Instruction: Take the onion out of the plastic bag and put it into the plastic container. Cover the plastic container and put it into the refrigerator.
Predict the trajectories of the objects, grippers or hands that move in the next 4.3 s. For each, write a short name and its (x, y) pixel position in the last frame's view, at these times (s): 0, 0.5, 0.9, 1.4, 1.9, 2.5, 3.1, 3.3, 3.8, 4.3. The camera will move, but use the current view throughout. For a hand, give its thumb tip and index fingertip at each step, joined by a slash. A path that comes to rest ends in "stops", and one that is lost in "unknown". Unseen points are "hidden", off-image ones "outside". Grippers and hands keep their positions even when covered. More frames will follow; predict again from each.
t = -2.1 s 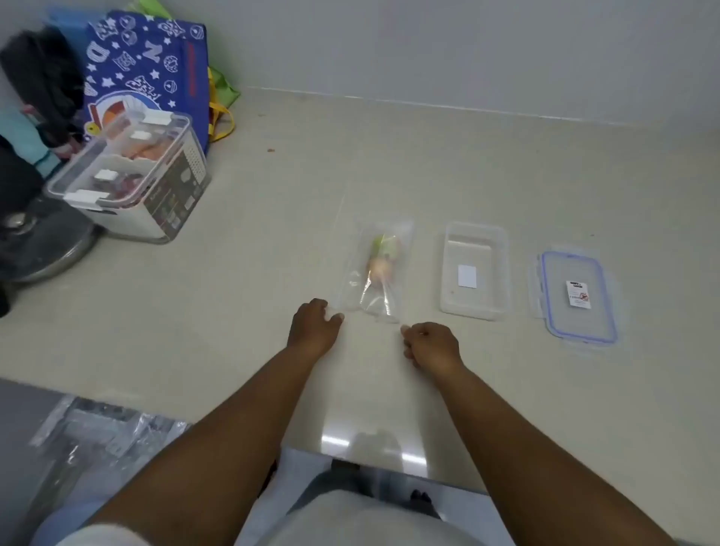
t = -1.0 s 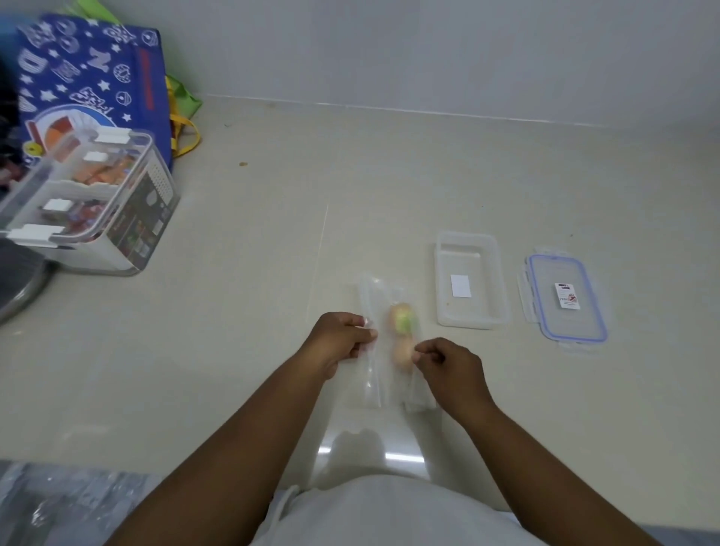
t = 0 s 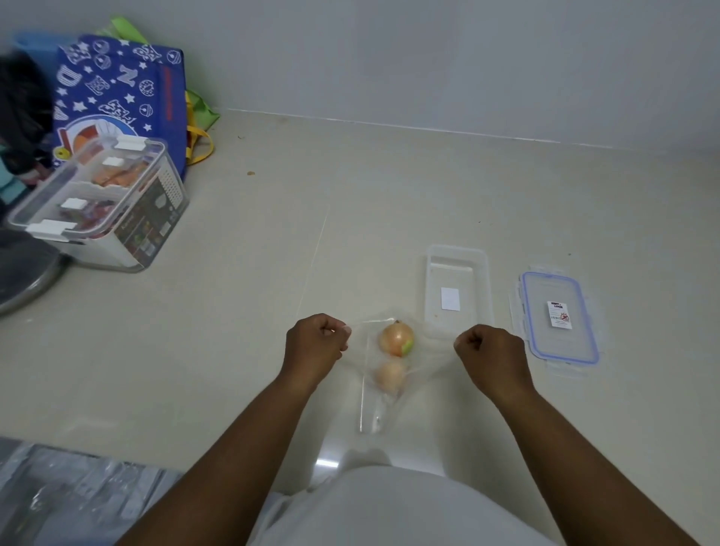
clear plastic bag: (394, 366) (393, 367) (397, 371) (406, 367) (397, 370) (392, 375) (403, 366) (402, 366) (394, 365) (345, 364)
yellow onion: (390, 375) (391, 369) (411, 336) (451, 310) stops
yellow onion: (396, 339) (398, 334) (403, 339) (408, 344) (402, 342) (400, 348) (451, 278) (448, 281) stops
left hand: (346, 330)/(347, 334) (372, 337)/(370, 339) (366, 336)/(365, 341) (371, 338)/(371, 340) (369, 336)/(369, 338) (368, 337)/(368, 338) (365, 338)/(365, 339) (364, 336)/(364, 338) (353, 333)/(354, 334) (332, 362)/(315, 334)
right hand: (458, 341)/(455, 343) (396, 377)/(381, 363) (410, 355)/(403, 317) (445, 318)/(446, 305) (418, 334)/(413, 323) (399, 365)/(394, 331) (443, 281)/(452, 264) (440, 285)/(449, 268) (448, 346)/(443, 341) (361, 383)/(352, 348)

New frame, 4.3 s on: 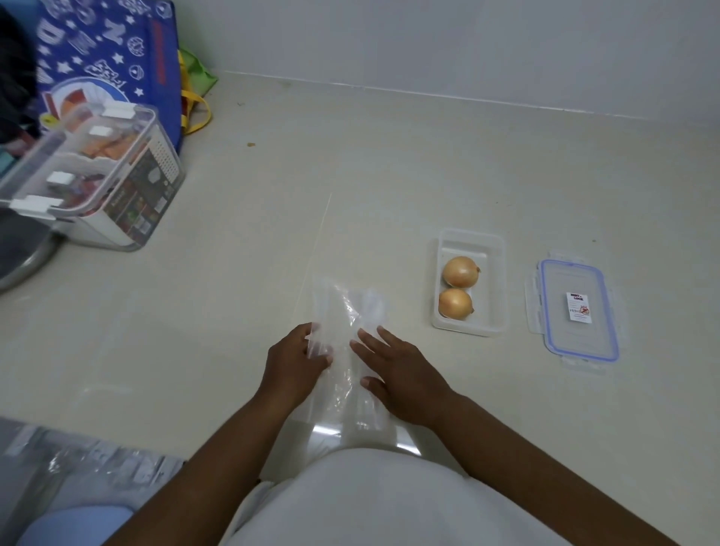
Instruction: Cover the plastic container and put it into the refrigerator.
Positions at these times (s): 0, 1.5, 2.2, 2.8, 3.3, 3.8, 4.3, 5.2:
clear plastic bag: (348, 355) (333, 312) (313, 302) stops
blue-rimmed clear lid: (578, 308) (578, 308) (578, 308) (585, 312) (514, 274) (470, 275) stops
left hand: (333, 355)/(317, 324) (345, 333)/(329, 301) (569, 316)/(545, 292) (568, 310)/(536, 296) (489, 264)/(458, 260) (450, 268)/(421, 265) (453, 272)/(422, 250) (451, 270)/(433, 267)
right hand: (363, 378)/(355, 340) (384, 368)/(395, 330) (610, 335)/(627, 323) (606, 323)/(631, 332) (539, 284)/(559, 283) (494, 282)/(522, 273) (492, 285)/(525, 266) (485, 279)/(503, 282)

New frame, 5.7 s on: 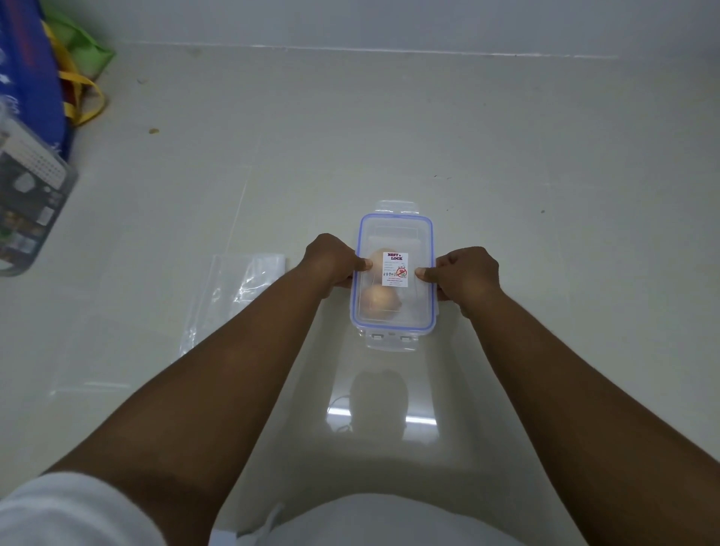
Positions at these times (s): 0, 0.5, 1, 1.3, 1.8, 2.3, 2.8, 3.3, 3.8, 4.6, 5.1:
yellow onion: (379, 301) (379, 301) (379, 301) (380, 319) (396, 358) stops
yellow onion: (382, 266) (382, 266) (382, 266) (371, 285) (354, 352) (358, 339) stops
clear plastic container: (394, 281) (394, 285) (395, 283) (385, 304) (389, 344) (389, 348) (389, 343) (391, 341) (394, 341) (403, 340) (403, 340)
blue-rimmed clear lid: (395, 271) (395, 275) (396, 274) (383, 294) (389, 334) (390, 337) (390, 332) (392, 331) (397, 331) (409, 332) (409, 332)
left hand: (374, 264)/(356, 263) (373, 266)/(352, 275) (371, 268)/(353, 281) (359, 315)/(348, 333) (329, 351)/(306, 333) (334, 348)/(312, 359) (333, 347)/(318, 345) (332, 339)/(323, 335) (334, 338)/(323, 335) outside outside
right hand: (413, 271)/(436, 278) (415, 296)/(437, 291) (419, 291)/(432, 292) (417, 289)/(410, 276) (412, 306)/(390, 297) (445, 359)/(474, 374) (442, 350)/(461, 364) (443, 351)/(459, 371) (449, 350)/(456, 367) outside unknown

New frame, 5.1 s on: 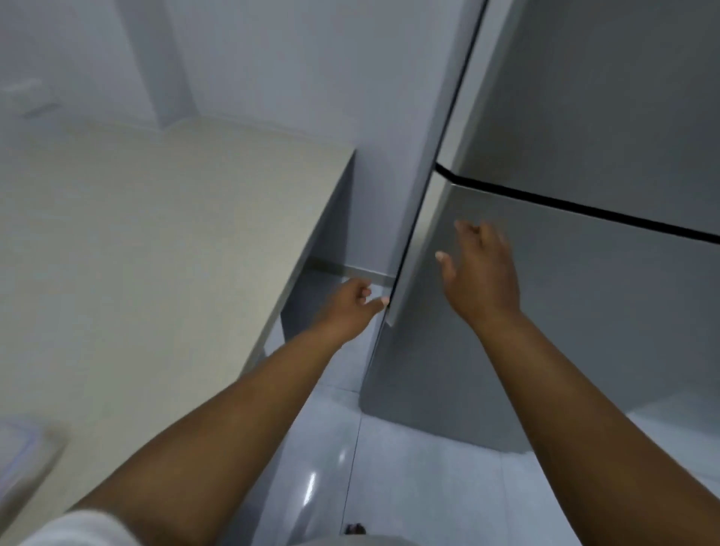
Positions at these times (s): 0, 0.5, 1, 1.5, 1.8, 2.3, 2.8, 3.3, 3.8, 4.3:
gray refrigerator door: (551, 338) (587, 326) (589, 335) (595, 413) (648, 496) outside outside outside (577, 488) (577, 488)
left hand: (385, 298)/(371, 286) (444, 233)/(422, 225) (439, 261)/(420, 255) (471, 409)/(455, 379) outside outside outside outside outside/(197, 519) outside
right hand: (446, 254)/(463, 229) (476, 230)/(489, 193) (468, 237)/(494, 217) (478, 333)/(554, 328) (595, 498)/outside outside unknown

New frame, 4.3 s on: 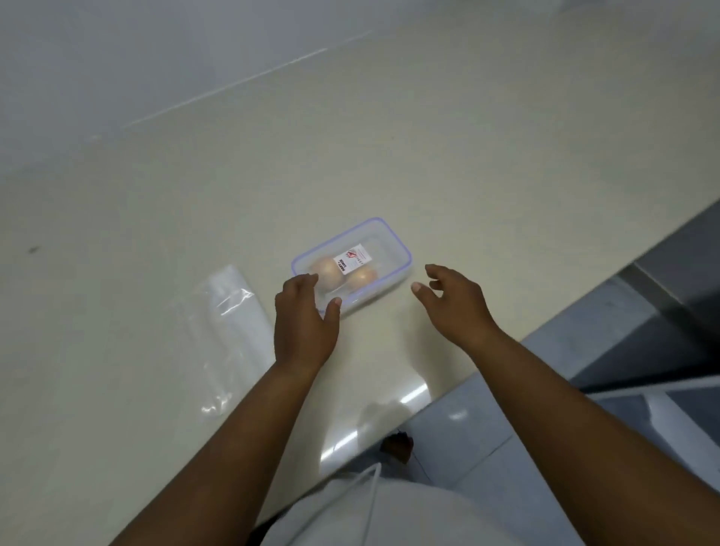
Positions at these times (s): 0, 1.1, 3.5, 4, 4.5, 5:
yellow onion: (360, 276) hidden outside outside stops
yellow onion: (327, 272) (532, 323) outside outside stops
clear plastic container: (353, 270) (545, 340) outside outside stops
blue-rimmed clear lid: (352, 262) (550, 335) outside outside stops
left hand: (334, 300)/(313, 278) (512, 351)/(520, 318) outside outside outside unknown
right hand: (414, 281)/(427, 264) (627, 379)/(625, 368) outside outside unknown

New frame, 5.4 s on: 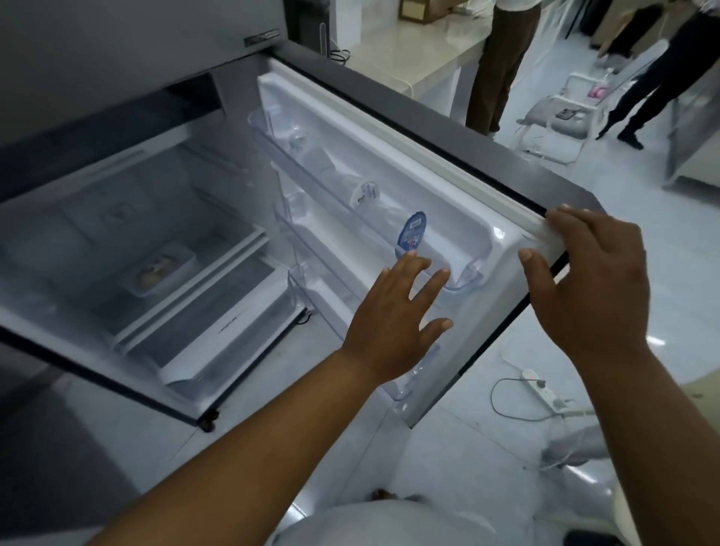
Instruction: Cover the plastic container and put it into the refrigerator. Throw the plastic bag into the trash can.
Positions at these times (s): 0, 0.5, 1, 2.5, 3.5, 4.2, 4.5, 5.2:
gray refrigerator door: (399, 231) (324, 263) (198, 258) (5, 396) hidden hidden hidden hidden
left hand: (442, 319)/(435, 273) (242, 348)/(230, 311) outside outside unknown
right hand: (528, 249)/(553, 217) (345, 267)/(333, 236) (52, 270)/(46, 241) outside unknown

